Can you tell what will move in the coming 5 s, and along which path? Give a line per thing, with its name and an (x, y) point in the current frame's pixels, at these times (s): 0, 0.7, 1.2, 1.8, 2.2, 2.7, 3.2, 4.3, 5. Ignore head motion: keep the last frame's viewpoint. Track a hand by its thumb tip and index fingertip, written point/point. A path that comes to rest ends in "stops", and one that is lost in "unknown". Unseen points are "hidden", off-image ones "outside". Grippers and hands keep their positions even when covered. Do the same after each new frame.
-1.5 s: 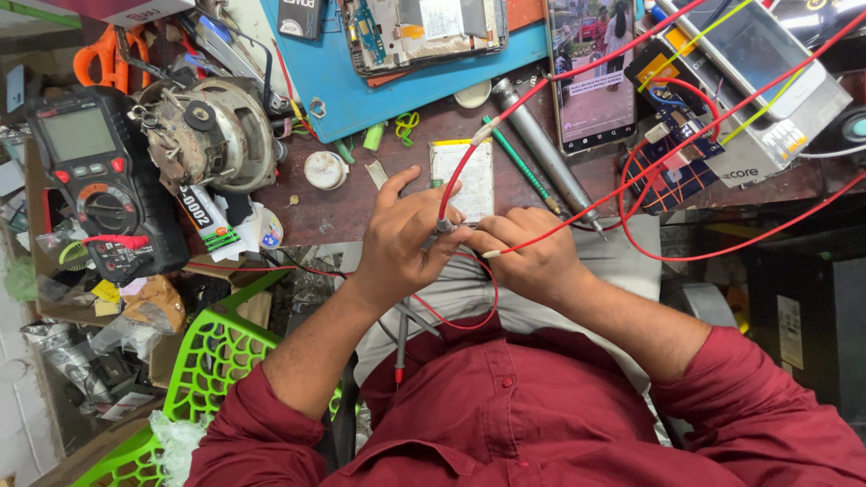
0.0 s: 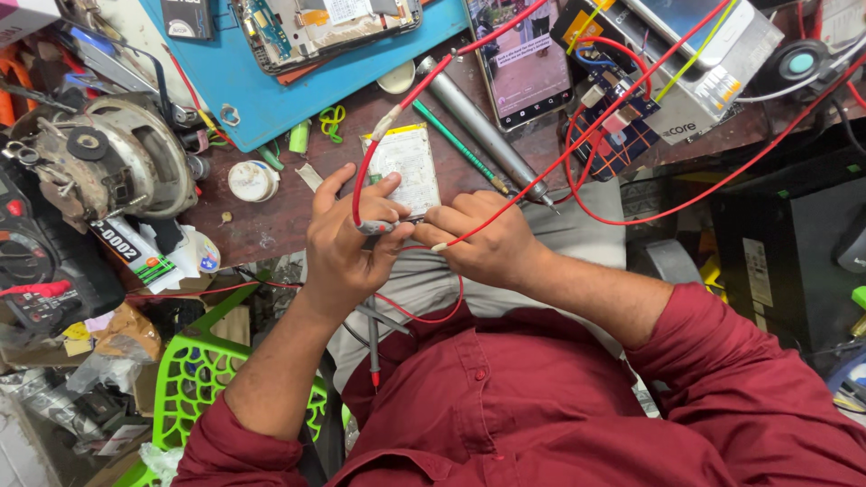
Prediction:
grey test probe with thick red lead: (372, 227) (383, 228) (384, 230) (384, 247) (384, 256) (382, 257) (385, 247) (372, 228) (363, 223)
left hand: (409, 223)/(394, 216) (415, 223)/(395, 214) (417, 224)/(396, 215) (418, 234)/(394, 227) (419, 238)/(398, 230) (418, 238)/(397, 231) (418, 236)/(397, 227) (409, 221)/(392, 217) (404, 216)/(386, 214)
right hand: (430, 237)/(416, 229) (425, 238)/(423, 230) (426, 241)/(422, 233) (429, 247)/(425, 246) (432, 250)/(426, 247) (432, 252)/(422, 247) (429, 248)/(427, 245) (436, 235)/(418, 229) (433, 235)/(417, 228)

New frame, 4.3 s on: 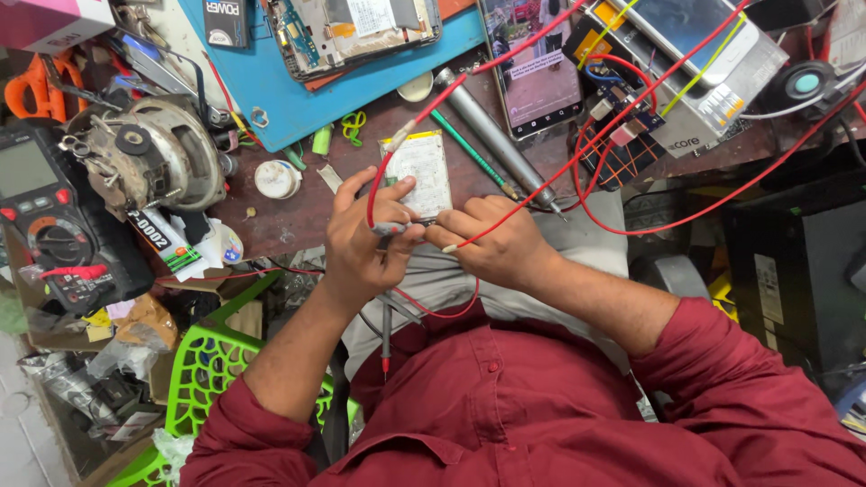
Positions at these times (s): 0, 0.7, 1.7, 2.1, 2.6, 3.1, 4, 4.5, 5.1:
grey test probe with thick red lead: (386, 229) (377, 224) (403, 214) (398, 215) (403, 211) (393, 215) (403, 218) (401, 221) (386, 225)
test probe with thin red lead and white tape: (449, 249) (445, 245) (455, 234) (462, 239) (470, 241) (459, 243) (456, 236) (455, 239) (449, 245)

